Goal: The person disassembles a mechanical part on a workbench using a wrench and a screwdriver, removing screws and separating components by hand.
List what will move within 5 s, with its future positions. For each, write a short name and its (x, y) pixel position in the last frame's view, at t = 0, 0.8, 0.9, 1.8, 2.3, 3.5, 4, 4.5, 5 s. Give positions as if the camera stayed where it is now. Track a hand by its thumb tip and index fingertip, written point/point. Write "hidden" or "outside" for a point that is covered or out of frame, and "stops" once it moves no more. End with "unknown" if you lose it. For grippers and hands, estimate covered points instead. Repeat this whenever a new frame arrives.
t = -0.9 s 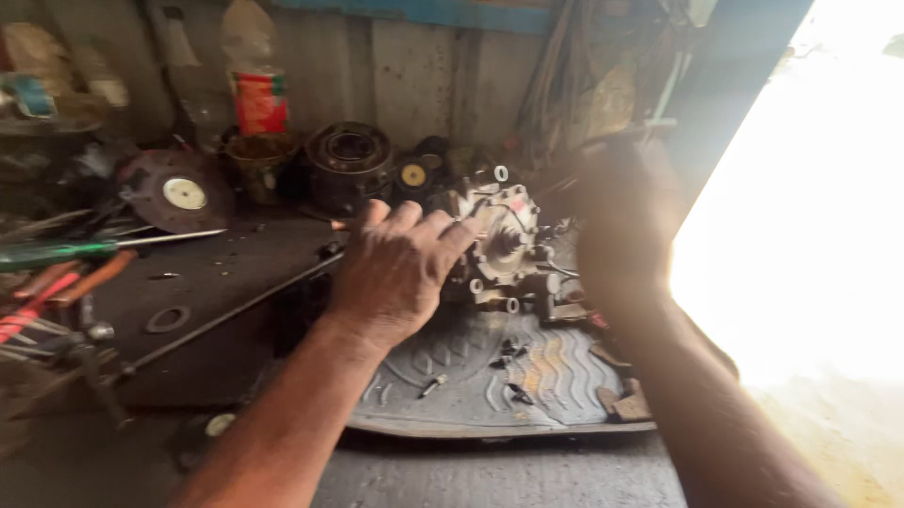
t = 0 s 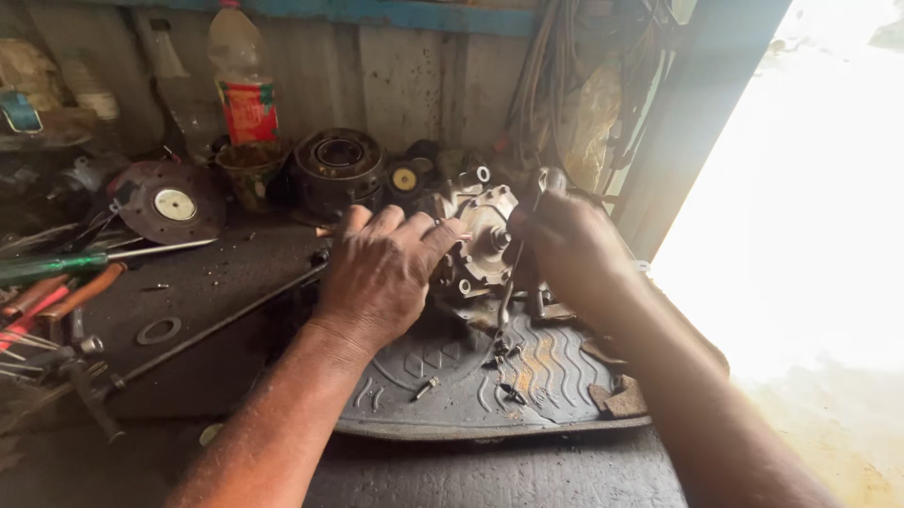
round metal regulator body with copper pipe: (473, 237) (441, 241) stops
bent metal socket wrench: (518, 257) (505, 254) (514, 256) (553, 225) (582, 315) (652, 280) (610, 274) (462, 216) (552, 214)
square metal cover with center hole: (554, 303) hidden hidden hidden (494, 289) (468, 324) (471, 325) (487, 333) (490, 316)
left hand: (420, 235)/(458, 218) (416, 285)/(407, 211) (416, 285)/(407, 208) (416, 286)/(402, 213) (467, 257)/(460, 241) (454, 312)/(462, 304) (444, 356)/(480, 294) (464, 371)/(475, 311) (494, 353)/(485, 287)
right hand: (541, 187)/(528, 198) (476, 276)/(506, 273) (486, 281)/(511, 284) (524, 253)/(533, 246) (534, 286)/(516, 269) (693, 217)/(659, 218) (617, 247)/(607, 247) (460, 235)/(444, 211) (532, 239)/(526, 240)

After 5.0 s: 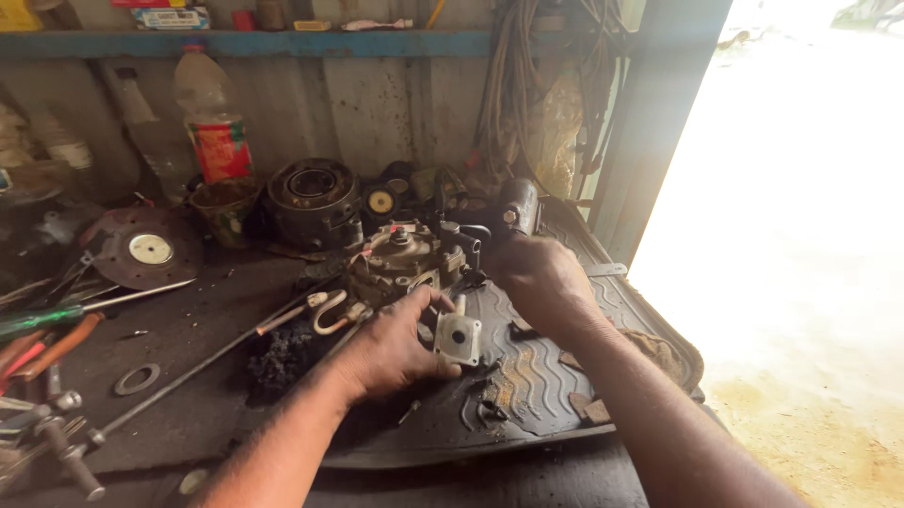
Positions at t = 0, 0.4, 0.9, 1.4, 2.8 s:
long flat steel blade: (596, 270) (596, 270) (559, 274) (540, 292) (577, 280)
right hand: (494, 257)/(489, 258) (548, 283)/(554, 251) (509, 323)/(514, 288) (523, 309)/(543, 302) (553, 253)/(512, 248)

